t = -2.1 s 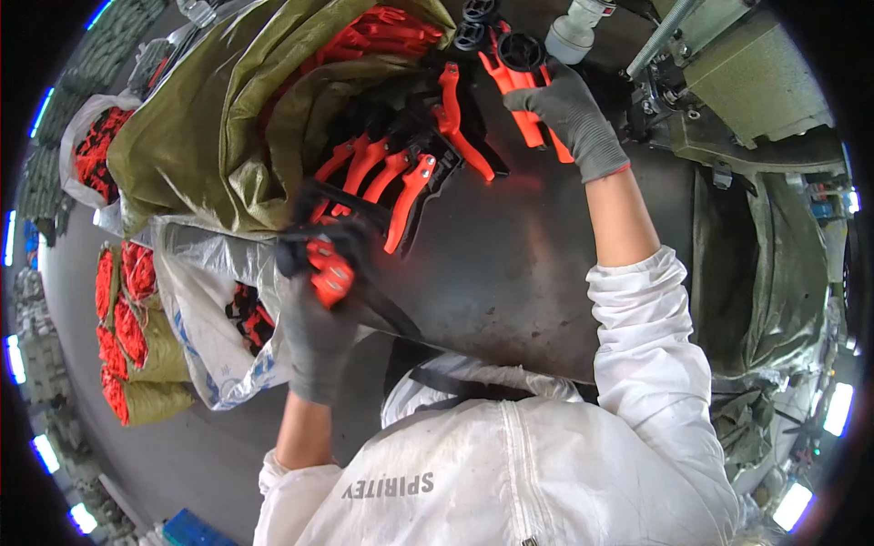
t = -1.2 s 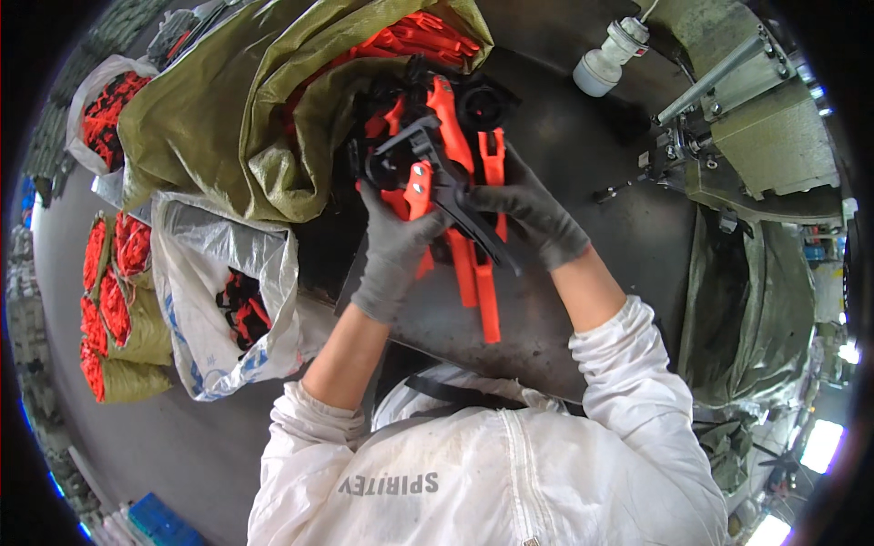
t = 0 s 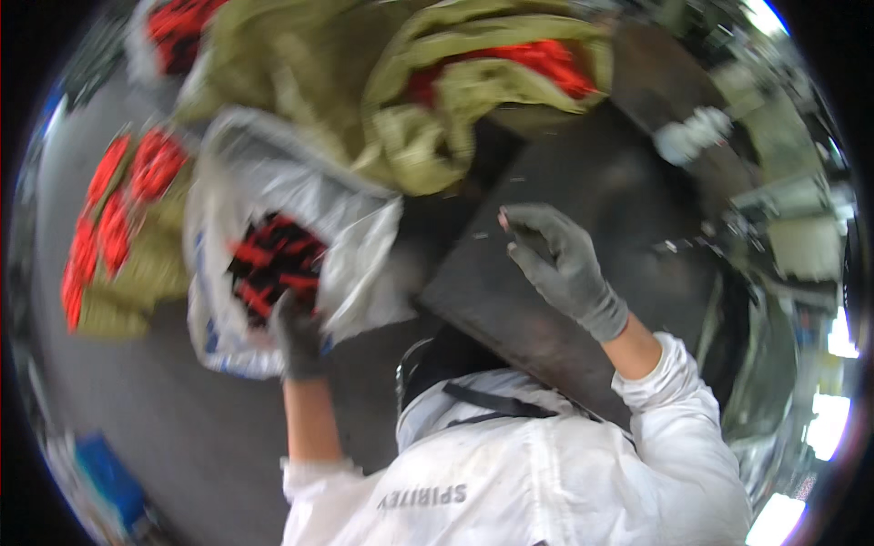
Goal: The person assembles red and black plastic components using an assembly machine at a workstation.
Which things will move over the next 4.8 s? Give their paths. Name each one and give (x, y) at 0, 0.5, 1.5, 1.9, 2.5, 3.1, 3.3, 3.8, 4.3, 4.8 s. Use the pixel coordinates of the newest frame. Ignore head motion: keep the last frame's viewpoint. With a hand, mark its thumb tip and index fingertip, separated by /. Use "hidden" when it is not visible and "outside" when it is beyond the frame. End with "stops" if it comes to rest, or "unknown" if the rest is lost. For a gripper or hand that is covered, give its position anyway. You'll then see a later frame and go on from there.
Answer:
olive sack of red handles: (396, 82) (396, 82) (385, 58) (426, 78) (544, 112) stops
gray-green sack of black parts: (751, 355) (751, 355) (751, 355) (751, 355) (747, 375) (743, 358) (742, 354) (742, 360) (731, 360) (731, 360)
red plastic handle: hidden hidden hidden hidden hidden (618, 301) (617, 300) (620, 297) (638, 303) (650, 266)
left hand: (318, 297)/(305, 279) (529, 105)/(524, 75) (351, 23)/(343, 6) (453, 50)/(413, 12) (635, 138)/(635, 112) (631, 303)/(637, 296) (635, 303)/(641, 296) (630, 299)/(636, 290) (636, 299)/(647, 293) (655, 261)/(638, 268)
right hand: (523, 247)/(517, 218) (703, 231)/(702, 224) (691, 290)/(697, 281) (683, 256)/(690, 249) (753, 390)/(762, 394) unknown

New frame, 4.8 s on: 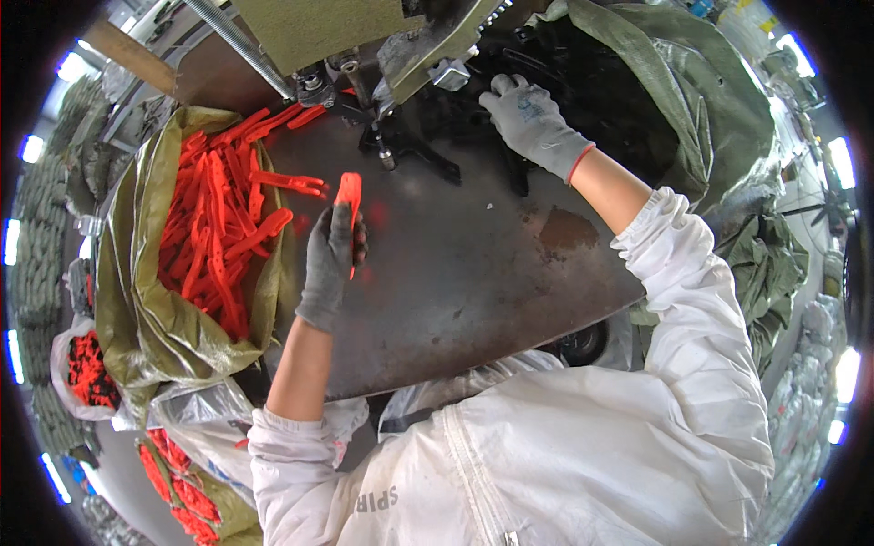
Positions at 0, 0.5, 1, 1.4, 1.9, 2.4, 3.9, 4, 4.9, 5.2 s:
red plastic handle: (350, 216) (360, 169) (349, 168) (359, 179) (375, 187) (356, 298) stops
red plastic handle: (259, 232) (259, 232) (259, 232) (272, 221) (306, 182) (369, 204) (371, 188) (370, 187) (325, 285) (325, 285)
red plastic handle: (289, 183) (289, 183) (289, 183) (289, 183) (289, 183) (289, 183) (314, 178) (318, 178) (357, 169) (360, 175)
black plastic tool body: (471, 106) (434, 132) (396, 135) (396, 144) (394, 154) (361, 246) stops
black plastic tool body: (410, 147) (410, 147) (410, 147) (410, 147) (410, 147) (410, 147) (392, 153) (393, 154) (357, 256) (357, 256)
black plastic tool body: hidden hidden hidden hidden hidden hidden hidden hidden (414, 130) (387, 148)
left hand: (352, 204)/(360, 220) (361, 147)/(374, 159) (369, 141)/(378, 158) (277, 225)/(266, 202) (307, 198)/(298, 183) (362, 200)/(367, 195) (331, 189)/(312, 175) (337, 192)/(321, 179) (360, 145)/(374, 159) (368, 165)/(376, 175)
right hand: (504, 115)/(493, 100) (446, 126)/(445, 98) (407, 154)/(399, 124) (412, 162)/(407, 135) (414, 175)/(406, 151) (443, 159)/(438, 133) (414, 174)/(407, 147) (414, 175)/(406, 147) (431, 131)/(421, 112) (395, 161)/(382, 136)

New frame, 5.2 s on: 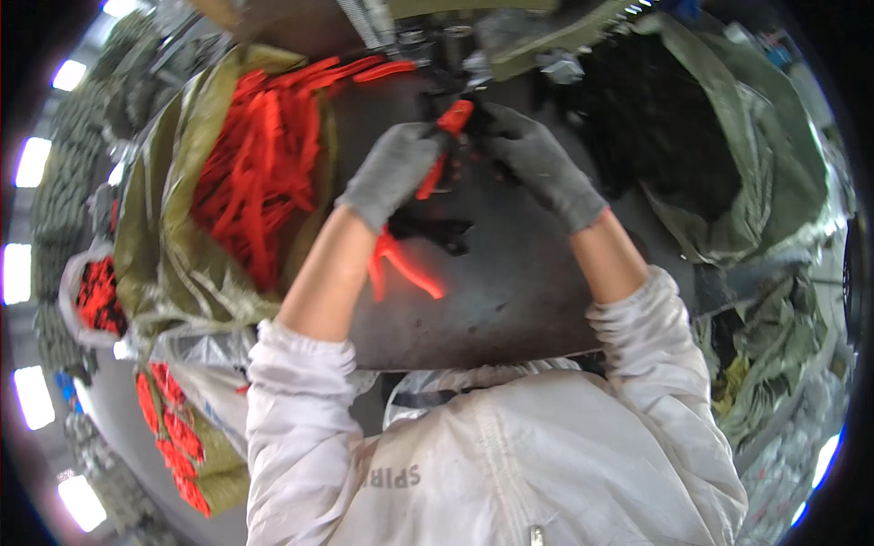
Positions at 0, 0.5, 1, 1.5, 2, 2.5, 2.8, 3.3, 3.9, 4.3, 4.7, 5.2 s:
red plastic handle: (441, 147) (435, 146) (443, 162) (407, 205) (372, 249) stops
red plastic handle: hidden (254, 222) (427, 135) (434, 181) (440, 145) (445, 149) (445, 145) (455, 164) (431, 234) stops
red plastic handle: hidden hidden hidden hidden hidden hidden (334, 117) (390, 146) (424, 160) (432, 143) stops
black plastic tool body: (474, 126) (472, 128) (478, 135) (444, 179) (407, 229) (407, 229) (407, 229) (407, 229) hidden hidden hidden hidden
black plastic tool body: hidden hidden hidden (611, 120) (538, 108) (477, 125) (480, 122) (476, 135) (431, 213) stops
black plastic tool body: hidden hidden hidden hidden hidden hidden hidden hidden (562, 140) (497, 110) (482, 118) (473, 119)
left hand: (452, 139)/(457, 151) (268, 240)/(246, 225) (428, 145)/(431, 153) (435, 176)/(444, 185) (448, 121)/(458, 136) (399, 120)/(393, 124) (328, 134)/(315, 128) (397, 155)/(402, 140) (441, 142)/(449, 150) (451, 122)/(457, 136) (456, 125)/(460, 136) (239, 210)/(229, 193)
right hand: (482, 141)/(471, 112) (487, 145)/(479, 115) (489, 161)/(489, 126) (624, 107)/(616, 119) (573, 134)/(562, 111) (490, 150)/(487, 119) (498, 149)/(496, 120) (499, 165)/(489, 141) (568, 177)/(571, 136) (512, 123)/(508, 95) (493, 140)/(488, 106) (488, 142)/(481, 109)

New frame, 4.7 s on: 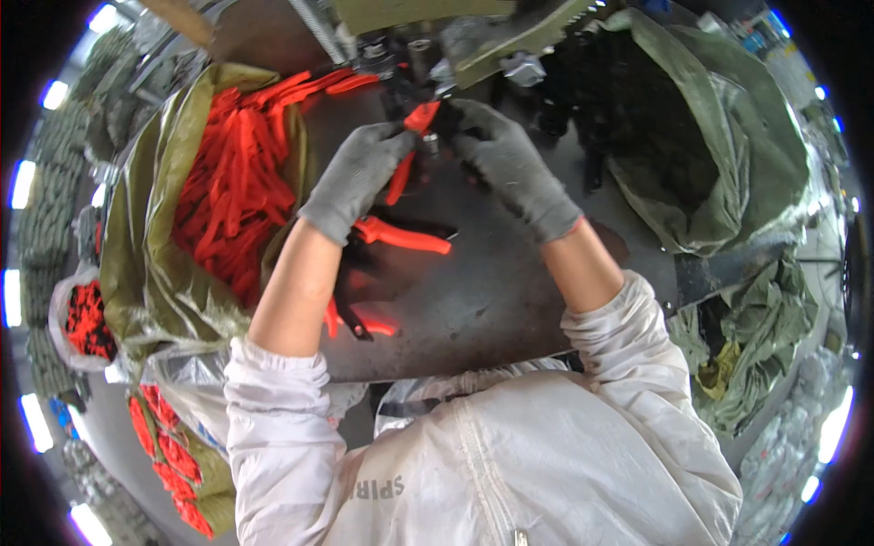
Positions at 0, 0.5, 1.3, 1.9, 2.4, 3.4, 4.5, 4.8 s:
red plastic handle: (408, 150) (393, 162) (347, 251) stops
red plastic handle: hidden hidden (446, 155) (419, 150) (409, 160) (422, 128) (365, 239) (365, 239)
red plastic handle: hidden hidden hidden hidden hidden (468, 150) (410, 157) (408, 159)
black plastic tool body: (448, 126) (439, 126) (413, 190) (397, 235) (397, 235) hidden hidden hidden
black plastic tool body: hidden hidden hidden (497, 111) (446, 129) hidden (403, 214) (403, 214)
left hand: (421, 135)/(427, 145) (217, 231)/(206, 214) (436, 157)/(439, 162) (422, 129)/(428, 144) (328, 145)/(324, 143) (465, 136)/(473, 155) (410, 144)/(415, 150) (280, 138)/(260, 131)
right hand: (459, 146)/(453, 112) (453, 149)/(447, 117) (511, 150)/(502, 132) (505, 135)/(499, 102) (470, 157)/(465, 126) (465, 181)/(449, 155) (457, 151)/(445, 122) (458, 152)/(457, 121)

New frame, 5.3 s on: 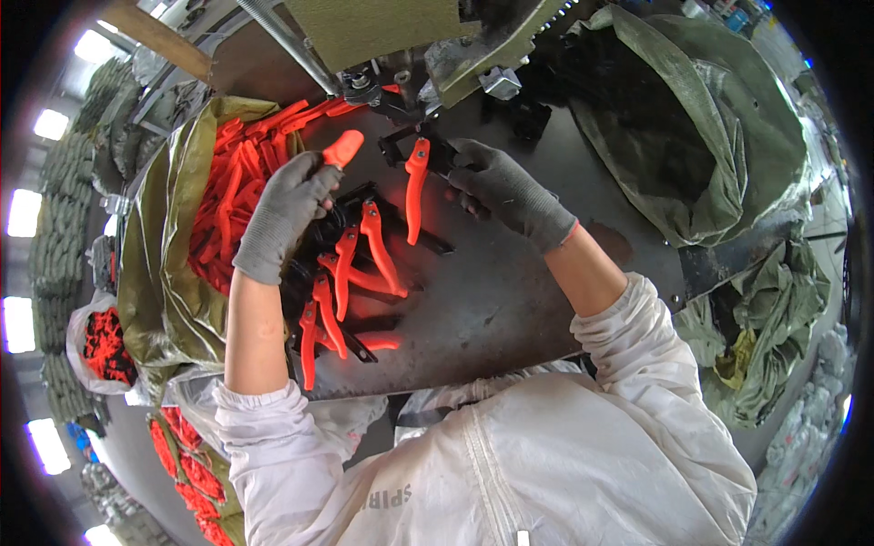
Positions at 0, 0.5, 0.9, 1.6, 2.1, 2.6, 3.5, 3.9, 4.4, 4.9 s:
red plastic handle: (415, 188) (396, 247) stops
red plastic handle: (335, 161) (415, 176) (379, 181) (417, 176) (405, 175) (415, 193) hidden hidden (375, 236) (375, 236)
red plastic handle: hidden hidden hidden hidden hidden (220, 213) (391, 171) (400, 171) (402, 178) (421, 189)
black plastic tool body: (437, 153) hidden hidden (408, 241) (408, 241) hidden hidden hidden hidden hidden
black plastic tool body: hidden hidden (621, 128) (444, 147) (436, 143) (440, 157) hidden hidden hidden hidden
black plastic tool body: hidden hidden hidden hidden hidden hidden (630, 99) (443, 135) (434, 147) (447, 156)
left hand: (336, 173)/(335, 174) (441, 168)/(444, 177) (393, 155)/(403, 163) (374, 164)/(377, 161) (262, 220)/(229, 205) (235, 206)/(232, 211) (391, 156)/(404, 173) (407, 150)/(419, 162) (263, 195)/(242, 197) (257, 182)/(252, 176)
right hand: (452, 177)/(448, 148) (513, 179)/(491, 149) (635, 160)/(636, 130) (449, 165)/(439, 140) (451, 165)/(445, 133) (447, 181)/(438, 156) (615, 135)/(618, 119) (452, 156)/(444, 125) (447, 169)/(443, 137) (459, 179)/(453, 151)

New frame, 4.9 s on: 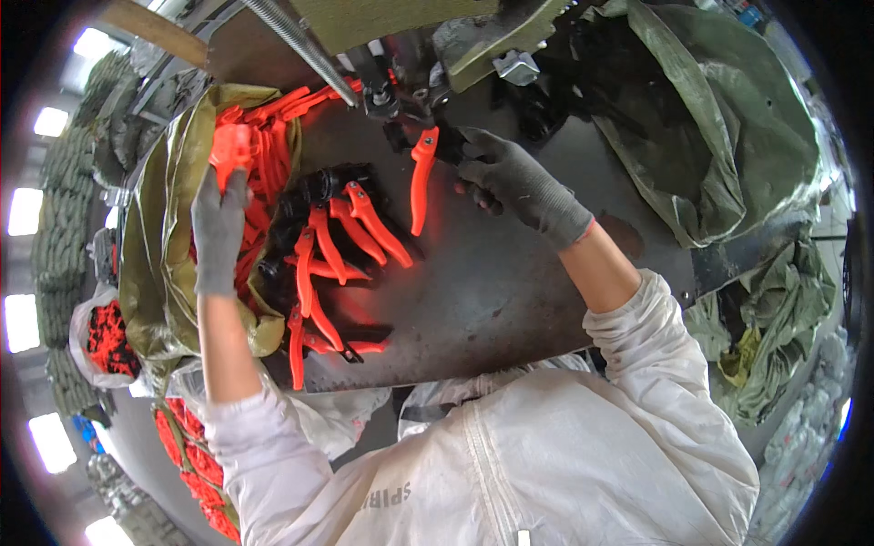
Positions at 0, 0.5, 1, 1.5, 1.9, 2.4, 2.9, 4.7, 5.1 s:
red plastic handle: (421, 180) (382, 243) (382, 243) (382, 243) hidden hidden hidden hidden hidden
red plastic handle: (240, 153) (415, 156) (418, 159) (414, 160) (403, 187) (420, 191) (375, 267) (375, 267) hidden
red plastic handle: (223, 158) (376, 156) (378, 150) (367, 145) (355, 174) (366, 171) (407, 176) (415, 179) (385, 286)
red plastic handle: hidden hidden hidden hidden hidden hidden hidden (272, 168) (430, 155)
black plastic tool body: (448, 145) (421, 220) (421, 220) (421, 220) (421, 220) hidden hidden hidden hidden
black plastic tool body: hidden hidden (579, 64) (445, 130) (443, 142) (443, 144) (414, 239) stops
black plastic tool body: hidden hidden (540, 111) (540, 111) (540, 111) (540, 111) (534, 92) (444, 143) (422, 252)
left hand: (248, 177)/(243, 170) (404, 179)/(400, 172) (399, 150)/(407, 149) (404, 156)/(404, 146) (376, 175)/(385, 170) (371, 169)/(380, 188) (419, 166)/(430, 170) (270, 189)/(269, 157) (430, 170)/(426, 175)
right hand: (461, 170)/(455, 140) (590, 108)/(581, 82) (594, 95)/(590, 67) (459, 154)/(450, 119) (458, 164)/(456, 129) (459, 175)/(456, 142) (500, 90)/(514, 101) (464, 174)/(456, 139) (470, 89)/(467, 78)

